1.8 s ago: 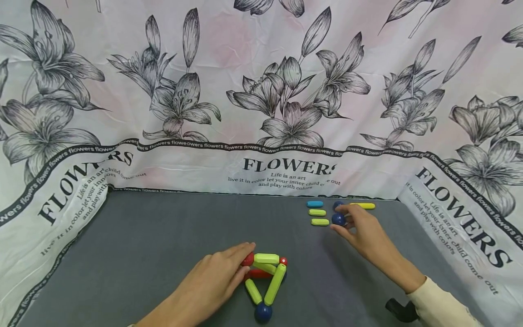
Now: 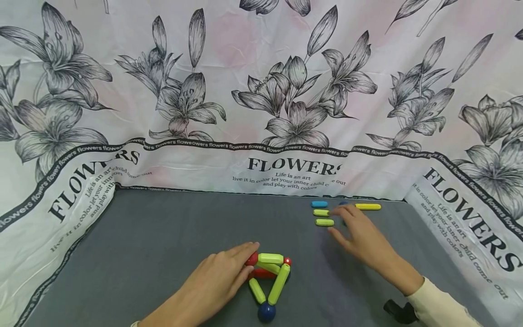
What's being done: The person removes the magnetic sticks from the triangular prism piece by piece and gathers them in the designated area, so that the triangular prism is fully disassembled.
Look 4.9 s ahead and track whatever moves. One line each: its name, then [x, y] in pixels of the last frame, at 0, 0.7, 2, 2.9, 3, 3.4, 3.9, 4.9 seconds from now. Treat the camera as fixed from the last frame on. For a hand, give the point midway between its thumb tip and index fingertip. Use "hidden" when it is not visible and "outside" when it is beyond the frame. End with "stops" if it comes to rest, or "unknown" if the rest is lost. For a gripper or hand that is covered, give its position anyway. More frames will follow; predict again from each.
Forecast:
short lime green magnetic stick: [270, 259] [270, 258] [270, 257] [318, 229] [320, 229] [328, 229] [328, 232] [327, 235]
right hand: [331, 222] [266, 258] [264, 258] [314, 232] [318, 230] [327, 229] [328, 232] [325, 235]

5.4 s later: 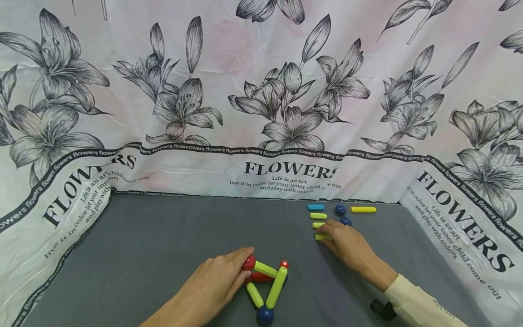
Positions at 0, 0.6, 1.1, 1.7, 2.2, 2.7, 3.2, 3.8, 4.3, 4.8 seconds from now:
long lime green magnetic stick: [277, 287] [277, 287] [274, 294] [279, 288] [290, 290] [298, 295] [321, 275] [346, 254] [363, 227] [360, 222]
right hand: [322, 238] [316, 239] [279, 290] [272, 309] [274, 319] [276, 317] [289, 310] [350, 251] [366, 226] [361, 220]

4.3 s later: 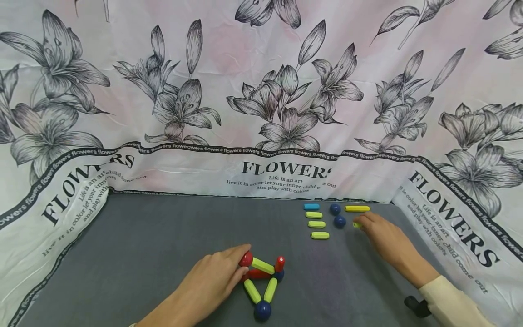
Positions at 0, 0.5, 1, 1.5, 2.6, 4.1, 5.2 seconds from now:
short red magnetic stick: [279, 263] [279, 263] [279, 263] [279, 263] [280, 263] [290, 272] [309, 260]
right hand: [360, 224] [355, 218] [354, 218] [353, 216] [277, 265] [286, 275] [305, 263]

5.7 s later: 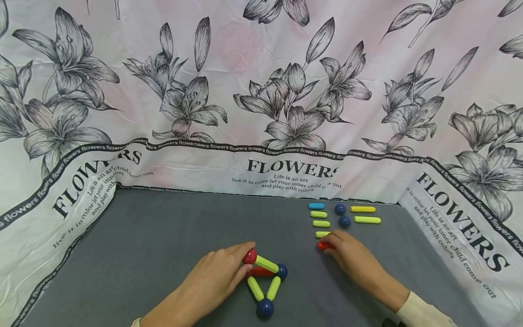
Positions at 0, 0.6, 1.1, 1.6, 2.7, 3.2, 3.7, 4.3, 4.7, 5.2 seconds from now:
red magnetic ball: [249, 256] [249, 256] [249, 256] [250, 254] [249, 255] [261, 242] [307, 225] [344, 224] [351, 232] [350, 235]
left hand: [259, 256] [258, 256] [256, 260] [259, 265] [254, 271] [258, 267] stops
right hand: [326, 247] [328, 247] [283, 243] [251, 253] [250, 257] [259, 243] [304, 225] [345, 222] [351, 230] [350, 234]

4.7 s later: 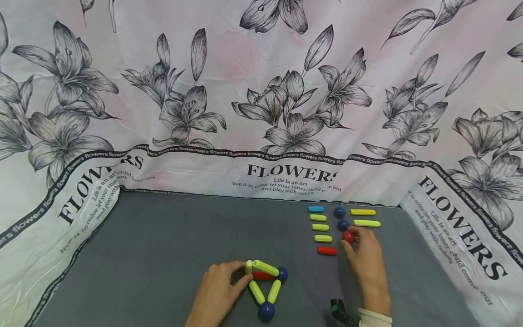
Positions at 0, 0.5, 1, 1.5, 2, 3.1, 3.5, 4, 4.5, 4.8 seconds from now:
long lime green magnetic stick: [266, 268] [266, 268] [266, 268] [266, 268] [265, 268] [287, 264] [292, 262] [315, 256] [356, 249] [367, 248]
right hand: [350, 235] [349, 239] [348, 236] [286, 249] [265, 269] [286, 265] [290, 266] [313, 259] [354, 243] [368, 245]

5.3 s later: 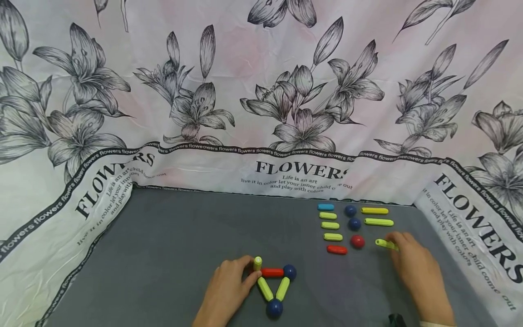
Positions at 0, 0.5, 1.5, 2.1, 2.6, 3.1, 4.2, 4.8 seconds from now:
short lime green magnetic stick: [257, 263] [257, 264] [258, 264] [258, 263] [259, 260] [263, 260] [263, 264] [290, 254]
right hand: [390, 245] [386, 241] [374, 228] [293, 267] [287, 278] [264, 261] [263, 262] [292, 257]

